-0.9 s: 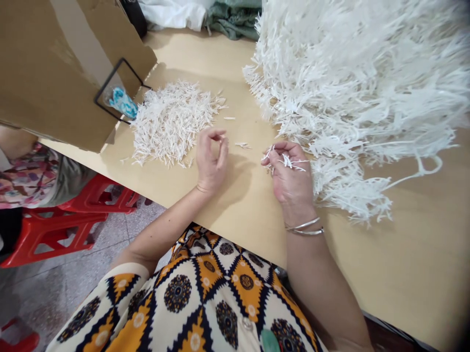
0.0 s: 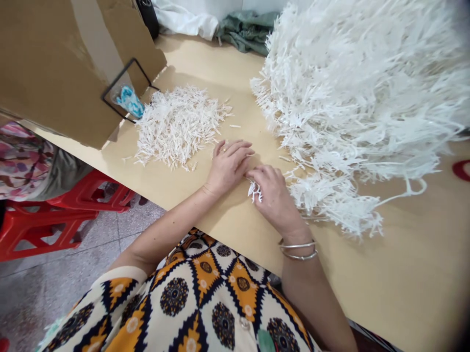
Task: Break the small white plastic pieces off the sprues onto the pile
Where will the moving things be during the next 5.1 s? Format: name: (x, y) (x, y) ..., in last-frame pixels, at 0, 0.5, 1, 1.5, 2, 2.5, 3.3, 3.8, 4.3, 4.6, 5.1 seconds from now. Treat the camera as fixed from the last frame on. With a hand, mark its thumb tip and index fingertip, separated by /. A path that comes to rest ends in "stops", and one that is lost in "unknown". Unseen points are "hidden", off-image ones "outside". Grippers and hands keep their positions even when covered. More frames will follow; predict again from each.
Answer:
small stripped white plastic sprue: (255, 192) (258, 197) (261, 202) stops
left hand: (248, 156)/(252, 154) (248, 160)/(251, 156) (250, 162)/(255, 160) (278, 171)/(287, 165) (230, 143)/(234, 148) (246, 157)/(253, 148) (240, 120)/(237, 104) (232, 119)/(232, 105) (231, 120)/(231, 103) (256, 120)/(260, 119) (299, 186)/(295, 183)
right hand: (256, 188)/(244, 178) (257, 245)/(252, 210) (322, 243)/(322, 226) (326, 218)/(322, 208) (271, 191)/(268, 184) (252, 183)/(255, 166) (253, 183)/(253, 169) (253, 183)/(253, 169) (253, 183)/(253, 168) (249, 189)/(242, 179) (412, 188)/(410, 169)

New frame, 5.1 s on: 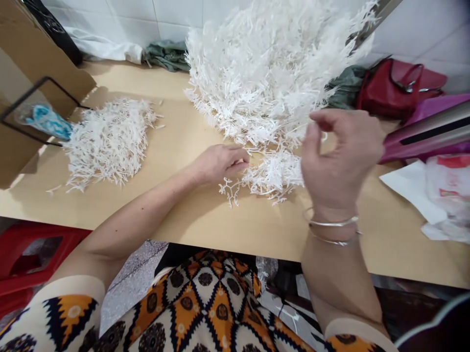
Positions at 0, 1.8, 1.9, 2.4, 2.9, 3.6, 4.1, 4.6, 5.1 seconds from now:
tangled bunch of white plastic sprues: (278, 175) (280, 166) (261, 163) (229, 169) (213, 178) (247, 156) (255, 160) (265, 164) (278, 170)
white plastic sprue with looped stem: hidden hidden hidden hidden hidden hidden (215, 152) (218, 169) (213, 161)
left hand: (247, 165)/(245, 166) (194, 129)/(197, 132) (210, 142)/(209, 145) (155, 114)/(161, 122) (216, 162)/(215, 149) (170, 134)/(177, 131) (171, 133)/(178, 129) (191, 139)/(193, 139) (190, 138)/(190, 134)
right hand: (308, 135)/(303, 125) (270, 147)/(281, 127) (254, 160)/(272, 132) (235, 189)/(254, 152) (231, 184)/(229, 161) (292, 158)/(293, 152) unknown

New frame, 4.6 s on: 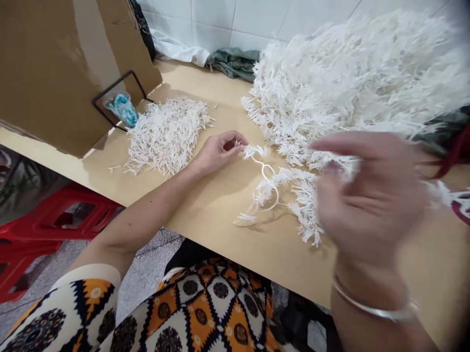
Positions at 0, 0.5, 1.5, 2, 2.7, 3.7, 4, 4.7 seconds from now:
tangled bunch of white plastic sprues: (325, 191) (347, 205) stops
white plastic sprue with looped stem: (264, 183) (261, 173) (267, 184) (259, 184) (261, 190) (262, 186) (263, 186) (258, 193)
left hand: (245, 146)/(245, 146) (248, 146)/(245, 141) (249, 158)/(249, 144) (260, 171)/(250, 167) (256, 163)/(252, 163) (257, 159)/(250, 158) (255, 154)/(251, 154) (217, 129)/(213, 125)
right hand: (298, 166)/(283, 144) (263, 166)/(263, 161) (252, 168)/(258, 154) (264, 166)/(262, 151) (253, 165)/(255, 158) (252, 166)/(251, 164) (256, 161)/(255, 166) (250, 167)/(251, 171)

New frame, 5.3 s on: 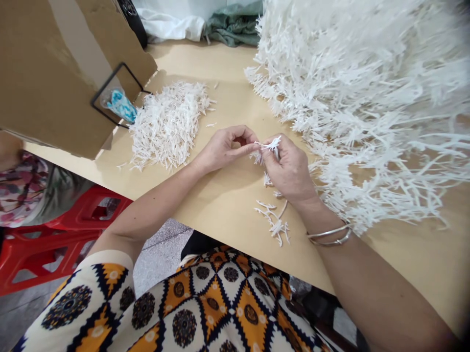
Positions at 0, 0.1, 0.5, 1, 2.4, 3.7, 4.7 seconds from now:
white plastic sprue with looped stem: (269, 177) (270, 177) (267, 178) (268, 179) (261, 186) (272, 178) (273, 177)
left hand: (265, 148)/(255, 147) (265, 149)/(255, 147) (257, 149)/(250, 150) (217, 117)/(217, 111) (228, 126)/(229, 126) (261, 156)/(258, 159) (257, 143)/(256, 146)
right hand: (261, 148)/(263, 151) (261, 148)/(263, 150) (262, 148)/(262, 152) (258, 148)/(263, 155) (249, 160)/(253, 163) (269, 147)/(270, 145) (259, 146)/(264, 148)

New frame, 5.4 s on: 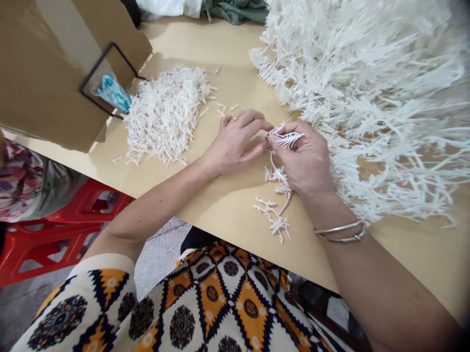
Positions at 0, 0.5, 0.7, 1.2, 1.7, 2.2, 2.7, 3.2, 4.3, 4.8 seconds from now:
white plastic sprue with looped stem: (280, 174) (277, 174) (275, 174) (283, 169) (278, 169) (278, 168) (273, 174) (276, 170) (282, 170) (286, 159)
left hand: (266, 138)/(268, 131) (266, 139)/(258, 143) (269, 144)/(260, 149) (229, 115)/(228, 110) (267, 131)/(257, 130) (272, 129)/(257, 139) (241, 125)/(240, 132) (265, 121)/(250, 129) (222, 115)/(221, 109) (239, 124)/(243, 129)
right hand: (269, 136)/(274, 136) (268, 138)/(275, 139) (272, 138)/(274, 138) (284, 140)/(294, 122) (270, 139)/(269, 130) (271, 136)/(268, 134) (264, 144)/(264, 146) (275, 141)/(275, 143) (284, 131)/(284, 132) (304, 124)/(292, 118)

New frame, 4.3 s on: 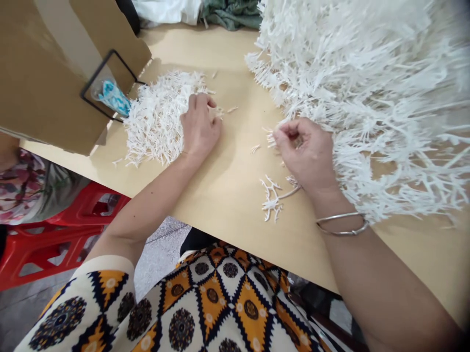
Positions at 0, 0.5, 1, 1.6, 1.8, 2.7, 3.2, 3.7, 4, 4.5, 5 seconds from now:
white plastic sprue with looped stem: (278, 171) (283, 160) (272, 171) (280, 169) (278, 171) (281, 174) (274, 185) (278, 174) (276, 175) (284, 172) (281, 173)
left hand: (220, 117)/(219, 112) (237, 126)/(240, 132) (265, 138)/(257, 138) (267, 134)/(252, 138) (265, 134)/(252, 135) (263, 137)/(254, 139) (229, 118)/(230, 121) (262, 139)/(263, 139) (264, 144)/(258, 150) (251, 127)/(252, 118) (270, 141)/(260, 147)
right hand: (280, 132)/(280, 134) (299, 126)/(287, 120) (270, 140)/(266, 138) (269, 141)/(272, 128) (261, 148)/(274, 135) (263, 143)/(267, 142) (255, 153)/(260, 155) (267, 138)/(271, 141) (265, 139)/(273, 141) (275, 132)/(279, 136) (271, 134)/(274, 138)

